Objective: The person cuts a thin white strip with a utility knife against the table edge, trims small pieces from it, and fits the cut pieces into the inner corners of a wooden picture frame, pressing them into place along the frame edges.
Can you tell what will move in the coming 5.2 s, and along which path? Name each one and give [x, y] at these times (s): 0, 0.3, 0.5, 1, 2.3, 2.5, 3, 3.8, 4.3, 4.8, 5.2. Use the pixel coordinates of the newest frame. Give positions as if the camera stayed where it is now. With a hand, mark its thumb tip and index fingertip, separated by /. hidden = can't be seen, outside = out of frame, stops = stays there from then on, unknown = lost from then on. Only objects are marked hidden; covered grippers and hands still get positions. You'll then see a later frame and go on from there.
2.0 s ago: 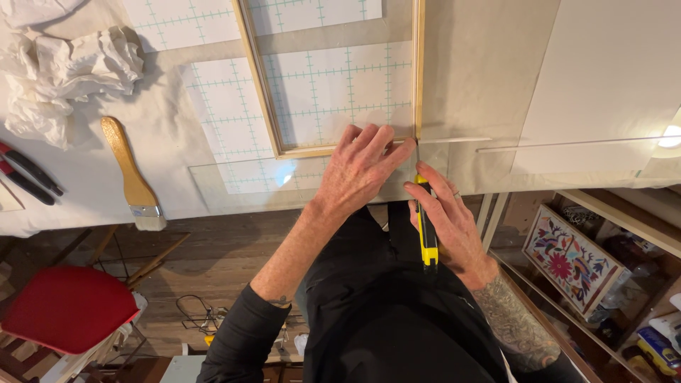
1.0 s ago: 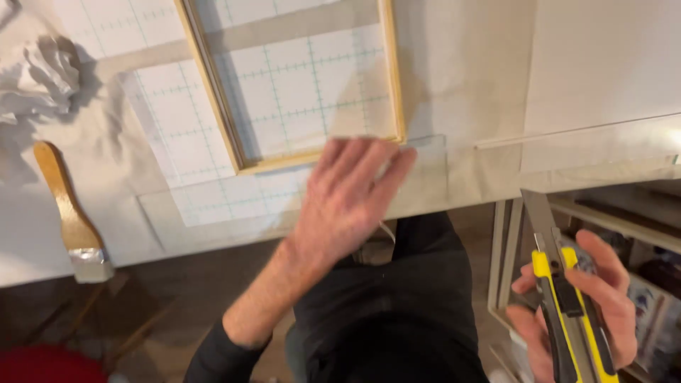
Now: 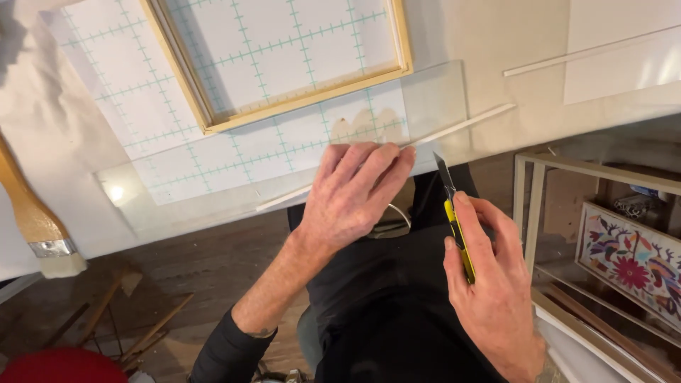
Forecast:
yellow and black utility knife: [460, 232] [447, 217] [441, 208] [437, 196] [445, 200] [451, 198] [445, 189] [479, 189] [251, 285] [379, 327] [346, 378]
thin white strip: [346, 180] [344, 177] [343, 176] [343, 176] [344, 186] [345, 185] [344, 185] [323, 370] outside [296, 346] outside
short white strip offcut: hidden hidden hidden hidden [481, 138] [481, 138] [481, 138] [439, 213] [320, 219] [213, 224] [213, 224]
left hand: [393, 177]/[407, 151] [400, 177]/[412, 150] [399, 179]/[413, 150] [398, 178]/[413, 148] [399, 183]/[417, 166] [398, 181]/[417, 165] [400, 180]/[418, 164] [373, 374]/[383, 372] outside [300, 346]/[296, 331] outside/[321, 363]
right hand: [449, 241]/[459, 195] [440, 231]/[444, 179] [436, 227]/[438, 174] [437, 228]/[436, 173] [444, 237]/[445, 184] [444, 238]/[444, 183] [444, 232]/[446, 179] [457, 211]/[455, 171] [259, 293]/[241, 276] [368, 327]/[353, 303] [372, 376]/outside

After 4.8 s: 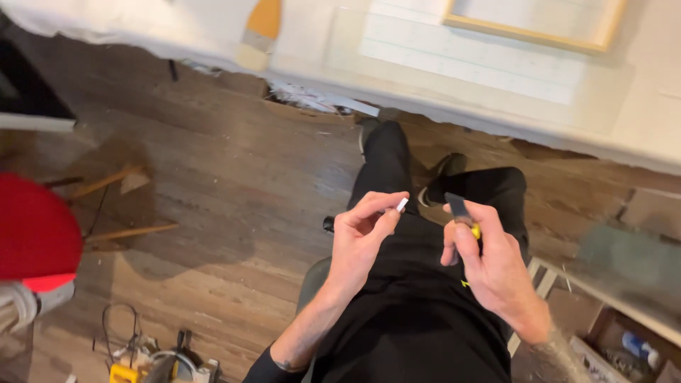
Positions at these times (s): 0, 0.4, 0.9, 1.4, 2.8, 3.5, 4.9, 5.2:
yellow and black utility knife: [467, 231] [463, 219] [492, 233] [526, 248] [539, 256] hidden [522, 275] [519, 270]
thin white strip: [396, 211] [435, 219] [430, 231] [433, 223] [427, 264] [436, 272] [437, 276] [437, 282]
left hand: [397, 213]/[406, 196] [439, 220]/[446, 202] [438, 223]/[446, 204] [437, 224]/[443, 203] [448, 231]/[454, 212] [452, 239]/[462, 224] [450, 239]/[462, 220] [451, 237]/[464, 227]
right hand: [458, 227]/[454, 205] [476, 234]/[474, 214] [472, 236]/[465, 206] [481, 249]/[461, 210] [489, 253]/[478, 214] [502, 255]/[497, 219] [475, 243]/[477, 217] [479, 230]/[473, 222]

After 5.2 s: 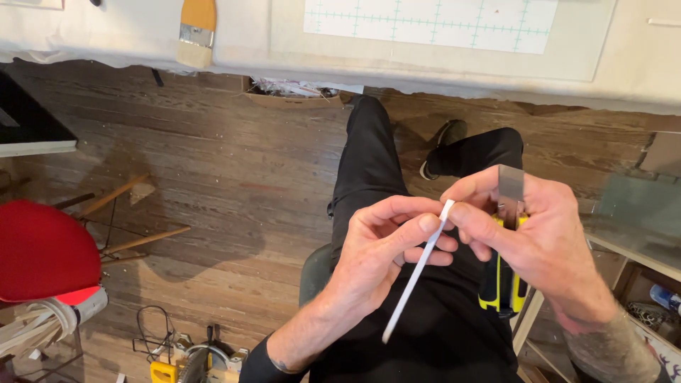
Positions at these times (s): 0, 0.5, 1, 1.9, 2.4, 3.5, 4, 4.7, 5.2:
yellow and black utility knife: [505, 247] [496, 244] [514, 241] [551, 233] hidden [512, 254] [500, 252] [515, 245] [506, 238]
thin white strip: [417, 270] [410, 269] [409, 269] [411, 281] [416, 273] [421, 270] [424, 270] [446, 258] [453, 251]
left hand: [427, 221]/[441, 208] [426, 221]/[440, 203] [424, 224]/[442, 203] [425, 224]/[448, 215] [432, 229]/[449, 213] [432, 231]/[447, 213] [432, 226]/[440, 215] [428, 260]/[454, 237] [426, 252]/[459, 232]
right hand: [458, 208]/[452, 200] [450, 221]/[464, 211] [457, 220]/[456, 201] [483, 236]/[466, 205] [467, 232]/[462, 205] [461, 235]/[465, 214] [463, 215]/[456, 206] [517, 179]/[507, 178] [521, 169]/[513, 167]

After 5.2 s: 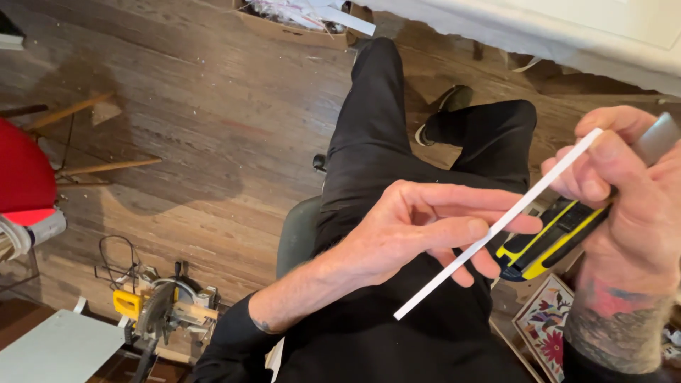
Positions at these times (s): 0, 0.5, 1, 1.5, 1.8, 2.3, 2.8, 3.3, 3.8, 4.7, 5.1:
yellow and black utility knife: [566, 218] [555, 214] outside outside outside stops
thin white strip: [498, 224] [477, 186] [518, 146] outside outside outside outside outside outside outside outside
left hand: [477, 221]/[512, 203] [469, 199]/[484, 182] [538, 146]/[554, 130] outside outside outside outside outside outside outside outside
right hand: [602, 140]/[591, 137] [513, 177]/[522, 155] outside outside outside outside outside outside outside outside outside

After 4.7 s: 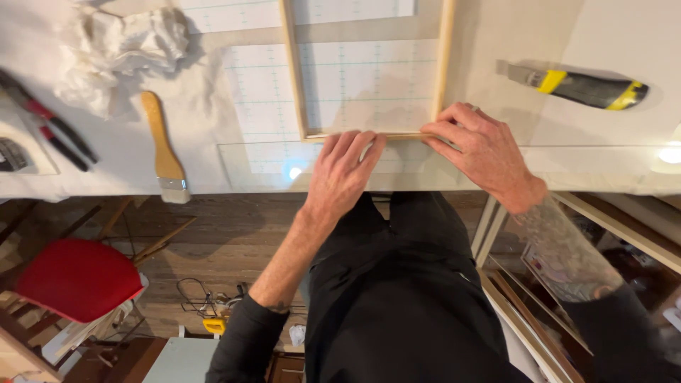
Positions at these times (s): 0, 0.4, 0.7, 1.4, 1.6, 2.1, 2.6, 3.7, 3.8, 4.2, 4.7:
thin white strip: [372, 133] [365, 132] [369, 132] [368, 134] [368, 132] [368, 134] [358, 132] [372, 137] stops
left hand: [371, 159]/[384, 137] [327, 158]/[331, 134] [329, 155]/[333, 133] [316, 153]/[317, 137] [312, 146]/[300, 132] [313, 146]/[309, 142] [330, 150]/[327, 141] [323, 150]/[323, 139] [324, 153]/[323, 142] [345, 177]/[338, 166] [331, 159]/[324, 141]
right hand: [429, 145]/[428, 132] [390, 152]/[386, 135] [389, 145]/[386, 136] [389, 146]/[385, 137] [389, 146]/[385, 136] [385, 146]/[380, 137] [371, 147]/[366, 135] [457, 163]/[450, 156] [465, 170]/[471, 168] [416, 158]/[413, 143] [398, 149]/[399, 141]

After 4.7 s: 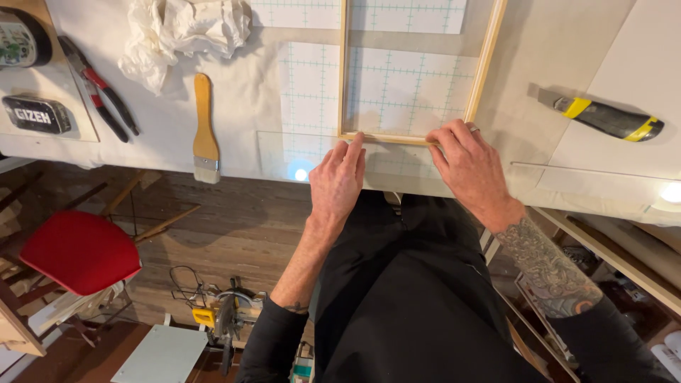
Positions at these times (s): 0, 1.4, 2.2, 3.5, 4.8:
wooden picture frame: [419, 40] outside [427, 10] [418, 51] [418, 51]
long thin white strip: [606, 172] [606, 172] [606, 172] [625, 174] [495, 150]
left hand: [362, 151]/[359, 134] [398, 142]/[369, 123] outside [469, 204]/[468, 198] [385, 169]/[379, 144]

